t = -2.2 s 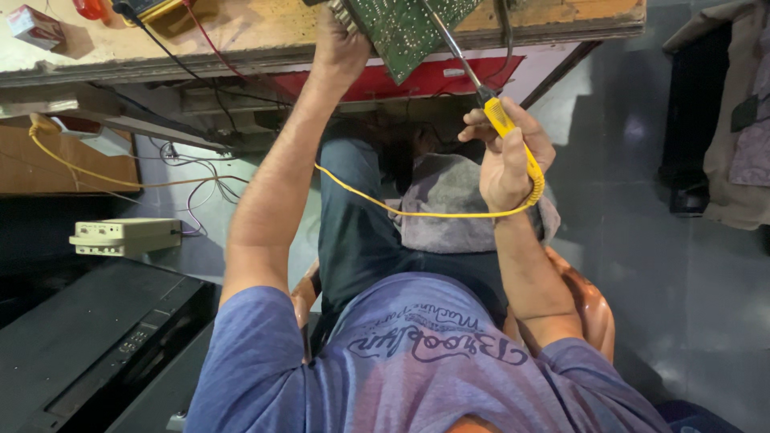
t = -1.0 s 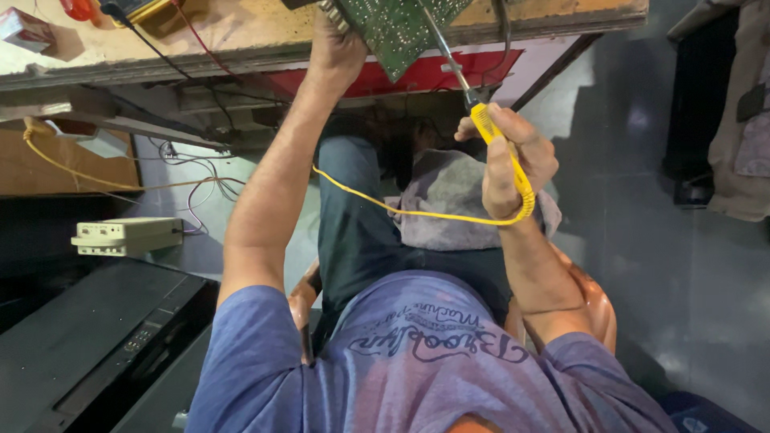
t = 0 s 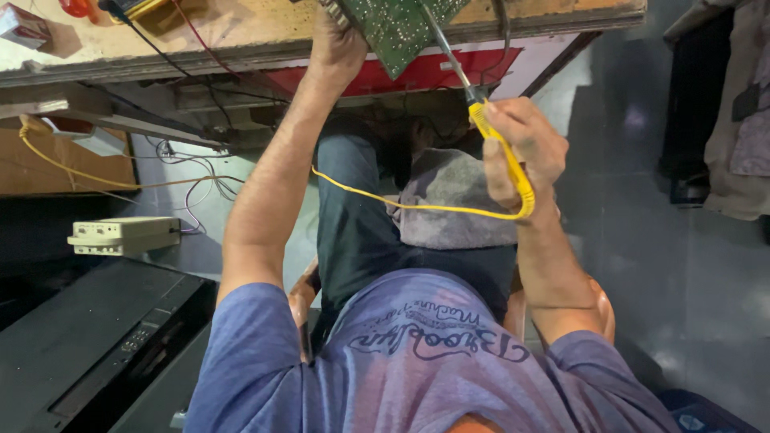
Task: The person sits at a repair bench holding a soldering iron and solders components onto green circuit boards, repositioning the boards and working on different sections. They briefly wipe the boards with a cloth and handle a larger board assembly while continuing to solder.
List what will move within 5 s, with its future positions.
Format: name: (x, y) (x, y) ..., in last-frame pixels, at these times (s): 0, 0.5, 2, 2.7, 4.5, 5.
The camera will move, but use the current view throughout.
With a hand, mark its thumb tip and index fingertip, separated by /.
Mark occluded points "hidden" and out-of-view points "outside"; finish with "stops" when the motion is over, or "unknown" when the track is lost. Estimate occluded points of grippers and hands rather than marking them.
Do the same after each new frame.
yellow soldering iron: (481, 115) (499, 113) (549, 76) (542, 79) (523, 91) (510, 99)
left hand: (379, 9)/outside (357, 24)/(377, 1) (362, 16)/(371, 11) (362, 11)/(373, 13) outside outside
right hand: (490, 134)/(485, 112) (510, 126)/(501, 99) (549, 75)/(543, 59) (543, 80)/(539, 60) (526, 94)/(524, 69) (515, 104)/(512, 78)

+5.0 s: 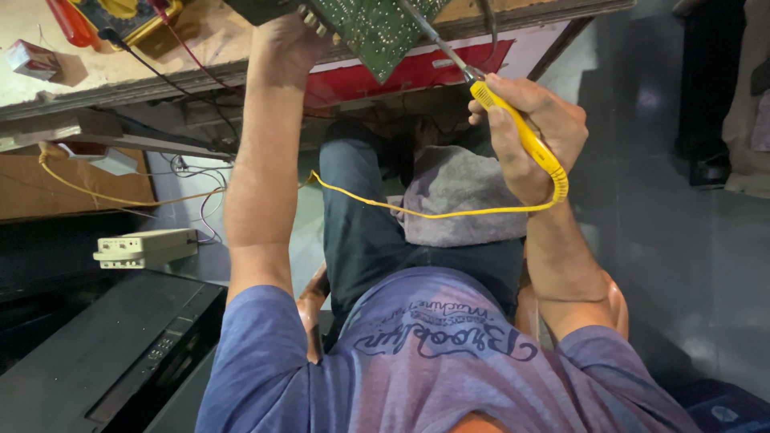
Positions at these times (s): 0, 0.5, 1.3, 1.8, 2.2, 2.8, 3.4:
yellow soldering iron: (490, 100) (483, 101) (482, 99) (482, 99) (482, 101) (473, 106) (469, 129)
right hand: (496, 104)/(490, 80) (491, 108)/(485, 82) (483, 105)/(483, 74) (486, 105)/(484, 78) (486, 107)/(484, 81) (478, 115)/(478, 87) (478, 146)/(477, 116)

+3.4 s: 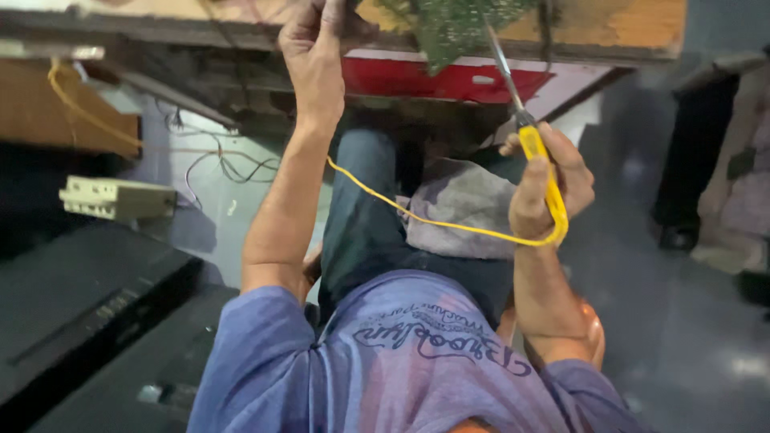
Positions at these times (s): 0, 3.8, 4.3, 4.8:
grey towel: (467, 210) (423, 197) (367, 162) (355, 199)
left hand: outside/(349, 6) (286, 141)/(273, 86) (331, 128)/(336, 122) (285, 172)/(284, 167)
right hand: (535, 156)/(540, 127) (472, 175)/(472, 179) (412, 154)/(425, 141) (435, 179)/(440, 170)

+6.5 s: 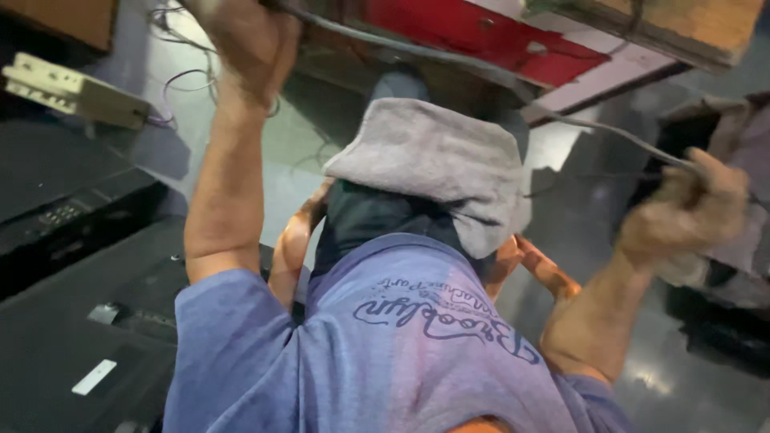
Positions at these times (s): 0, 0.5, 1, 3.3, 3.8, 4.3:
dark power cord: (505, 82) (430, 69) (408, 119) hidden hidden (204, 66)
right hand: (696, 169)/(693, 154) (576, 151)/(577, 143) (419, 129)/(418, 122) (408, 142)/(405, 140) (400, 138)/(397, 136) (396, 142)/(394, 141)

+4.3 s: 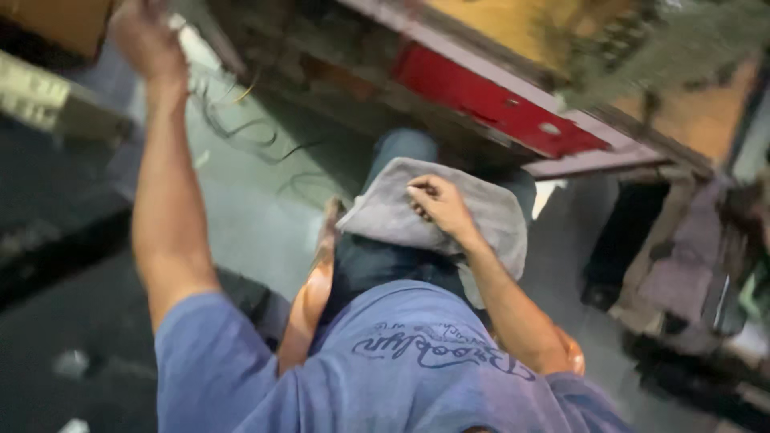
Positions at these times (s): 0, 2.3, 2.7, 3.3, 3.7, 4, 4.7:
large green and tan circuit board: (662, 51) (613, 63) (614, 60) (645, 108) (587, 159) (557, 152) (552, 148)

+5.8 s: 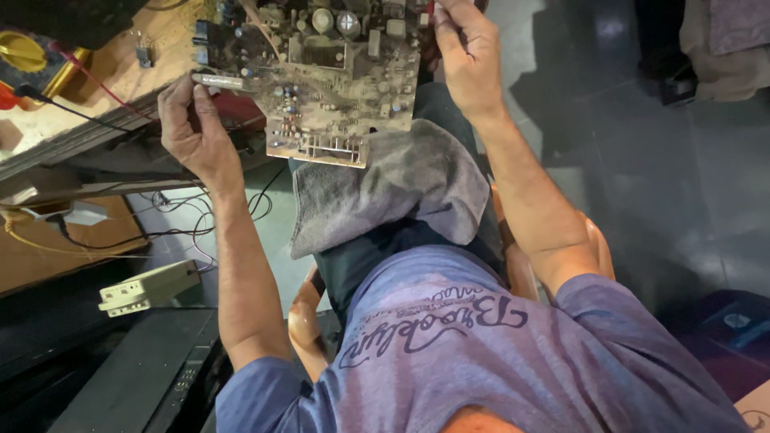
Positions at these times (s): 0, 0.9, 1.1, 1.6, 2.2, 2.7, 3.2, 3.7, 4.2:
large green and tan circuit board: (325, 70) (326, 70) (325, 69) (331, 69) (334, 71) (337, 70) (343, 79) stops
left hand: (199, 90)/(195, 75) (201, 90)/(197, 75) (201, 89)/(197, 76) (205, 90)/(202, 76) (207, 89)/(203, 77) (210, 88)/(202, 73) (229, 134)/(218, 125) (328, 216)/(325, 217) (346, 222)/(324, 219)
right hand: (440, 14)/(426, 4) (442, 12)/(425, 14) (442, 13)/(424, 15) (446, 32)/outside (443, 37)/(409, 3) (543, 6)/outside (456, 158)/(466, 135) (439, 181)/(447, 177) (440, 174)/(455, 173)

